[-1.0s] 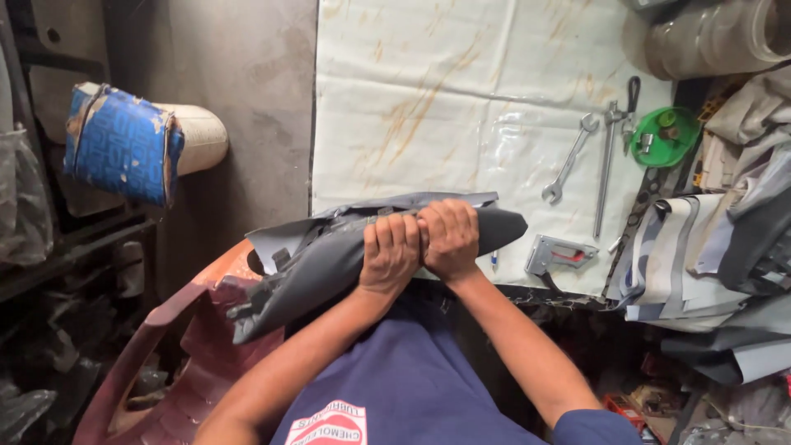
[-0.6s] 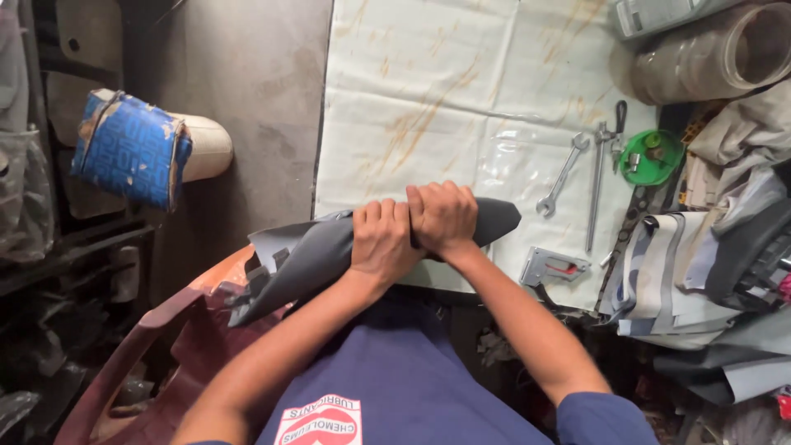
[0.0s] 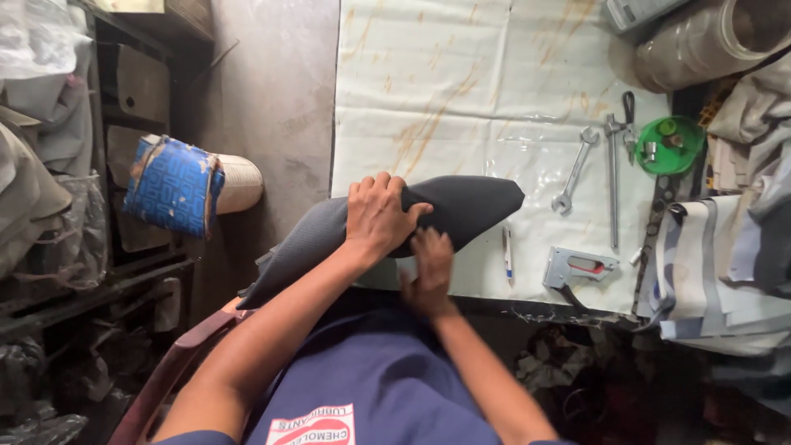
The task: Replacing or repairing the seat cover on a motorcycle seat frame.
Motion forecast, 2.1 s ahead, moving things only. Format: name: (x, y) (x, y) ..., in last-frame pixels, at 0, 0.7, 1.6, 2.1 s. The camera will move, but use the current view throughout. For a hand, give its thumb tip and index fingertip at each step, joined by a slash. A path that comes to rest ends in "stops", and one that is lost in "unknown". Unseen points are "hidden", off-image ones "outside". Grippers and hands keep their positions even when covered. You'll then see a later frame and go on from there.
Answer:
left hand: (429, 211)/(399, 197) (406, 267)/(395, 202) (399, 232)/(394, 217) (409, 270)/(406, 267)
right hand: (413, 256)/(418, 235) (402, 203)/(411, 192) (406, 194)/(414, 208) (420, 245)/(432, 256)

